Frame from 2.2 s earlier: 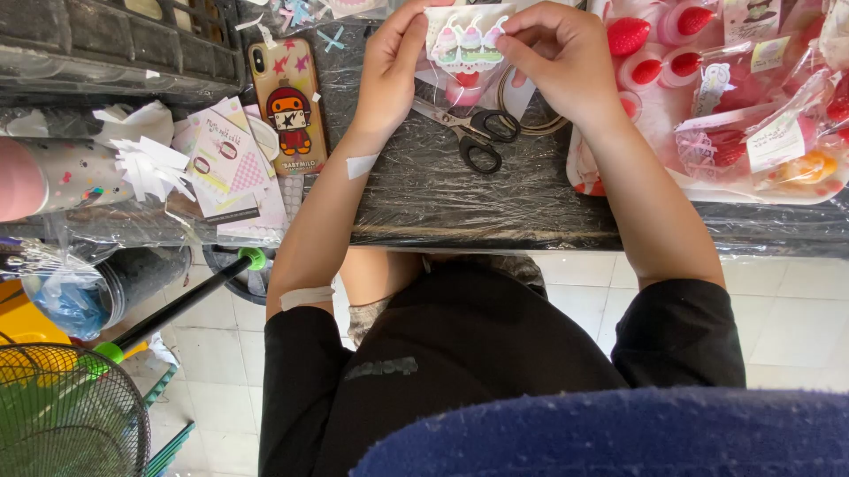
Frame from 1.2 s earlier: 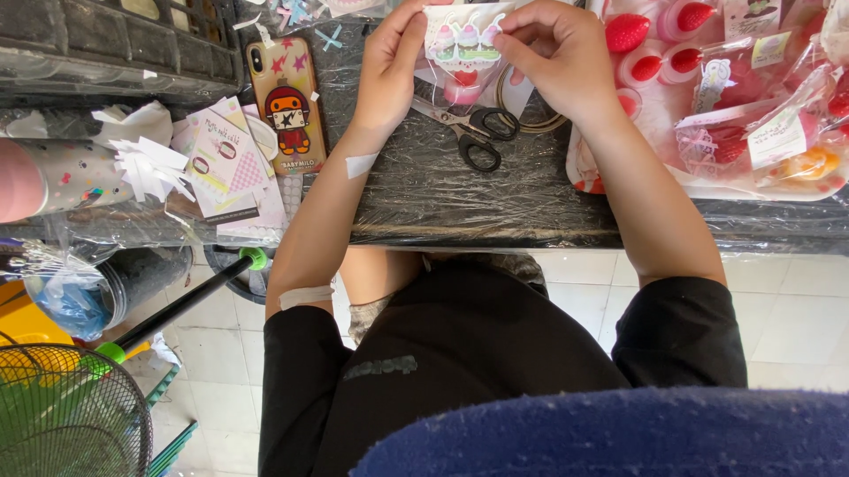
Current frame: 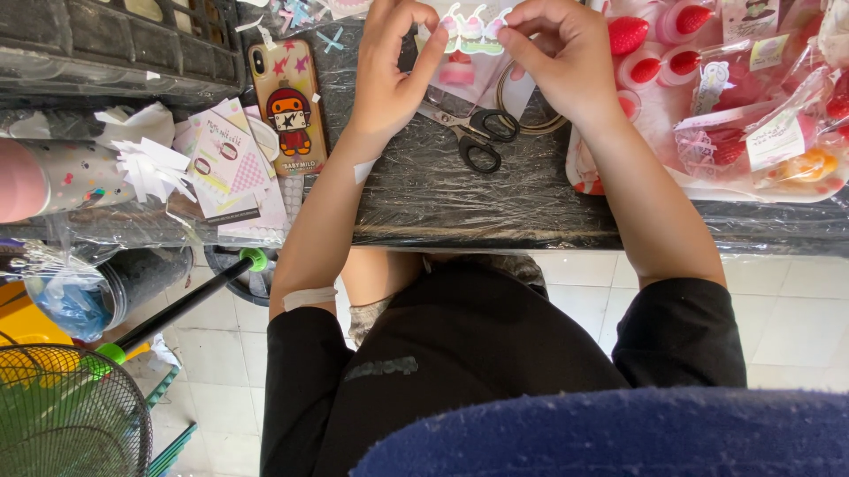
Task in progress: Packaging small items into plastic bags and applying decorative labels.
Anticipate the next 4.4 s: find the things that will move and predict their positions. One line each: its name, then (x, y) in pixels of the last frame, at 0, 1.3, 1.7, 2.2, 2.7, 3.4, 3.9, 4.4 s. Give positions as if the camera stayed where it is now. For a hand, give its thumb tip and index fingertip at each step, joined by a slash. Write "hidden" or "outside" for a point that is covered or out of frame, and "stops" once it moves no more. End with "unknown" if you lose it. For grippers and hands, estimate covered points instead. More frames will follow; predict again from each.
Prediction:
cupcake sticker: (472, 32) outside outside outside (456, 20) (470, 41) (482, 30) (501, 6)
pink tweezers: hidden hidden hidden (575, 7) outside (571, 15) (582, 9) outside
left hand: (442, 33)/(429, 31) (378, 6)/outside (375, 6)/outside (398, 9)/(408, 0) (419, 29)/(424, 24) (434, 43)/(436, 39) (446, 35)/(431, 3) (438, 32)/(430, 26)
right hand: (505, 36)/(510, 27) (502, 81)/(503, 71) (501, 109)/(502, 98) outside outside outside/(561, 20) outside/(561, 1) outside/(578, 7)

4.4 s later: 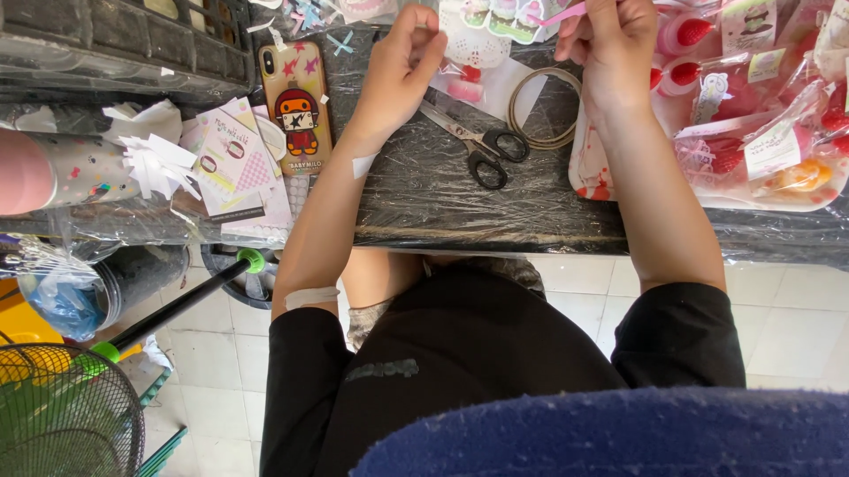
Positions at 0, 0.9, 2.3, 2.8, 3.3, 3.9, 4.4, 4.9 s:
cupcake sticker: (504, 16) (481, 43) (484, 44) (482, 44) (484, 44) (483, 45) (481, 48) (485, 54)
pink tweezers: (578, 9) (568, 23) (560, 24) (558, 26) (558, 26) (557, 24) (576, 29) (560, 38)
left hand: (443, 39)/(436, 32) (439, 38)/(456, 29) (450, 42)/(460, 35) (441, 37)/(457, 27) (456, 50)/(462, 34) (456, 50)/(461, 36) (449, 42)/(458, 28) (458, 48)/(463, 44)
right hand: outside/(578, 19) outside/(549, 9) (555, 1)/(544, 26) (553, 1)/(546, 20) (554, 7)/(545, 20) (557, 8)/(552, 10) (536, 21)/(542, 2) (512, 50)/(524, 17)

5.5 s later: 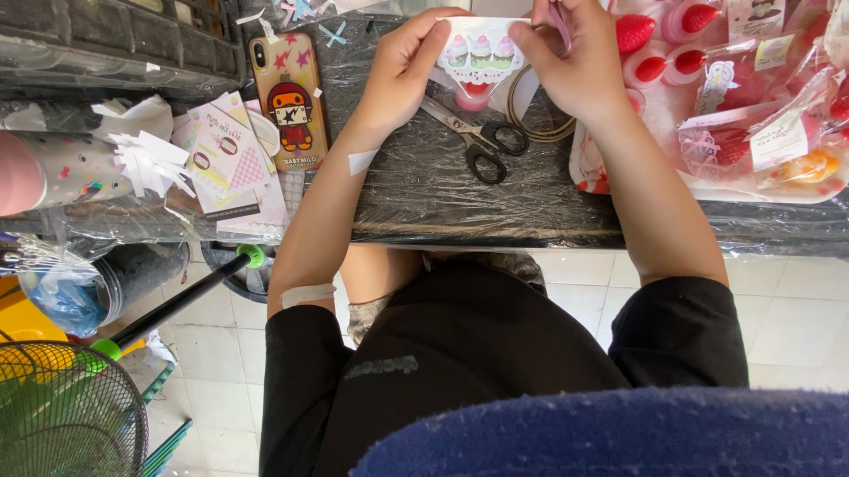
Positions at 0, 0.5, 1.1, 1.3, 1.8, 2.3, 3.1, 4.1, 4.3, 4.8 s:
cupcake sticker: (480, 53) (483, 55) (451, 19) (426, 6) (416, 3) outside (406, 16) (413, 30) stops
clear bag with white doily header and strawberry jar: (478, 68) (479, 67) (449, 36) (418, 16) (408, 17) (398, 13) (397, 28) (403, 37) stops
pink tweezers: (561, 25) (566, 22) (559, 19) (502, 46) (439, 95) stops
black-handled scissors: (472, 133) (472, 133) (472, 133) (472, 133) (467, 131) (493, 128) (504, 41) (500, 56) stops
left hand: (446, 28)/(469, 22) (461, 39)/(471, 16) (422, 9)/(437, 0) outside outside outside outside (410, 5)/(412, 5) (414, 9)/(411, 3) (409, 16)/(407, 6)
right hand: (519, 32)/(541, 30) (519, 28)/(543, 23) (569, 6)/outside (525, 69)/(501, 63) (486, 176)/(473, 135) (518, 168)/(500, 122) (515, 82)/(504, 42) (513, 93)/(499, 59) stops

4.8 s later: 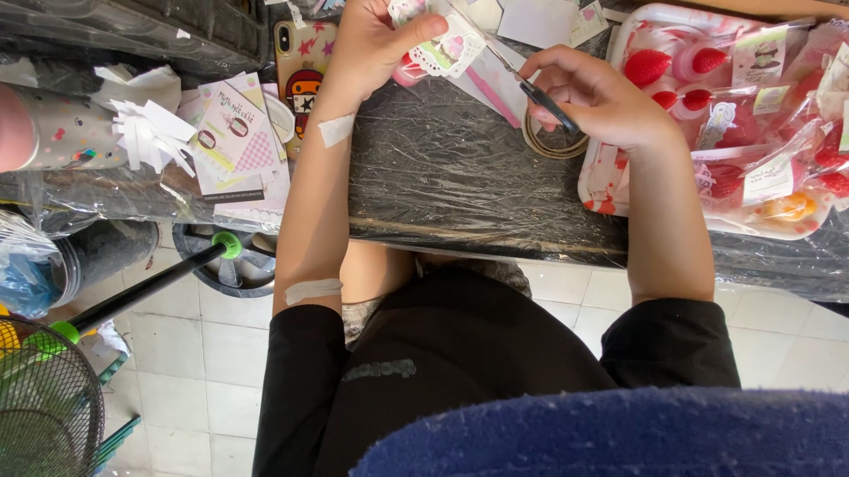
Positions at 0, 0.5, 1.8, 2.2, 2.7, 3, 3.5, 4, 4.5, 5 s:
cupcake sticker: (439, 44) (436, 44) (441, 54) (441, 55) (451, 64) (451, 64) (451, 62) (460, 72) (467, 77) (467, 77)
clear bag with white doily header and strawberry jar: (428, 48) (425, 48) (433, 60) (433, 61) (444, 70) (443, 71) (443, 71) (452, 79) (458, 85) (458, 84)
black-handled scissors: (516, 77) (517, 81) (505, 88) (505, 89) (506, 91) (505, 91) (505, 91) (501, 88) stops
left hand: (439, 25)/(438, 16) (443, 30)/(443, 12) (456, 50)/(456, 33) (457, 51)/(458, 31) (470, 65)/(465, 58) (469, 67)/(467, 58) (469, 66)/(467, 55) (477, 78)/(473, 69) (484, 84)/(479, 75) (483, 85)/(479, 74)
right hand: (535, 108)/(520, 80) (536, 109)/(519, 79) (519, 129)/(506, 89) (519, 131)/(506, 91) (517, 139)/(506, 89) (518, 139)/(508, 91) (515, 133)/(506, 91) (514, 142)/(507, 92) (516, 139)/(507, 94) (511, 133)/(506, 93)

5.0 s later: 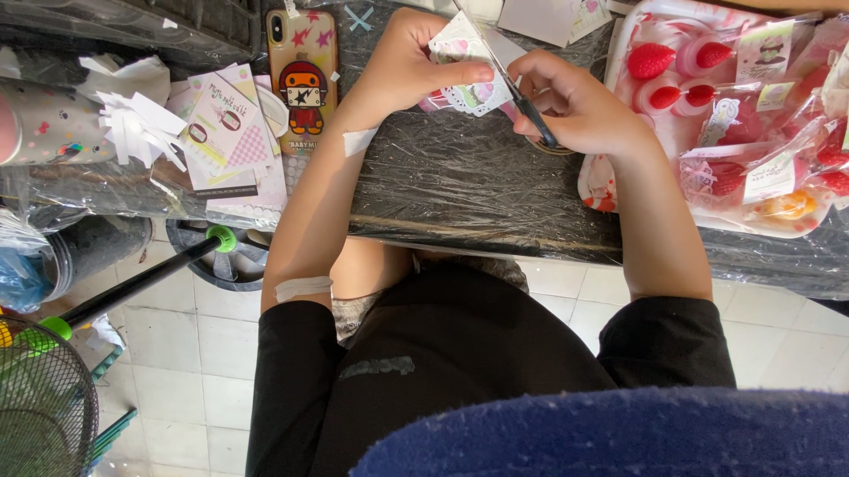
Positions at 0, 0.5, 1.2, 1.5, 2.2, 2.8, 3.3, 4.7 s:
cupcake sticker: (468, 68) (469, 68) (458, 55) (453, 50) (484, 80) (485, 71) (488, 73) (490, 20)
clear bag with white doily header and strawberry jar: (459, 74) (460, 74) (447, 61) (445, 57) (476, 86) (476, 76) (483, 83) (485, 30)
black-handled scissors: (504, 76) (507, 78) (530, 48) (523, 83) (528, 112) stops
left hand: (485, 76)/(480, 65) (486, 75)/(483, 66) (462, 26)/(466, 23) (436, 7)/(458, 15) (482, 37)/(497, 11) (474, 32)/(480, 11) (476, 56)/(478, 36) (459, 27)/(466, 12)
right hand: (513, 125)/(508, 84) (512, 127)/(508, 88) (537, 89)/(548, 46) (537, 113)/(534, 66) (514, 79)/(520, 73) (520, 73)/(523, 51) (528, 67)/(523, 48) (566, 24)/(565, 8)

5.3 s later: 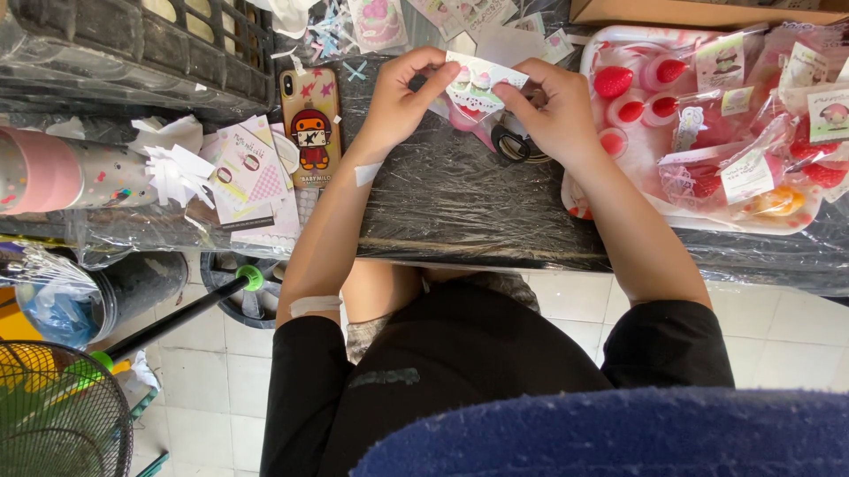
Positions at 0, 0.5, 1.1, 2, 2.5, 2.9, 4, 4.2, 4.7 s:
cupcake sticker: (479, 85) (517, 36) (490, 51) (476, 78) (475, 79) (483, 82) hidden hidden hidden
clear bag with white doily header and strawberry jar: (475, 93) (509, 47) (482, 56) (468, 76) (470, 78) (482, 81) (479, 46) (467, 49) (457, 54)
left hand: (454, 71)/(458, 70) (465, 74)/(451, 47) (488, 102)/(454, 11) (469, 70)/(451, 43) (465, 69)/(462, 50) (463, 77)/(452, 69) (463, 64)/(441, 38) (477, 77)/(433, 20) (440, 56)/(420, 20)
right hand: (498, 90)/(507, 83) (532, 53)/(549, 43) (510, 83)/(520, 54) (510, 82)/(511, 78) (510, 81)/(513, 65) (516, 77)/(515, 74) (509, 94)/(520, 64) (491, 110)/(499, 80) (475, 136)/(476, 117)

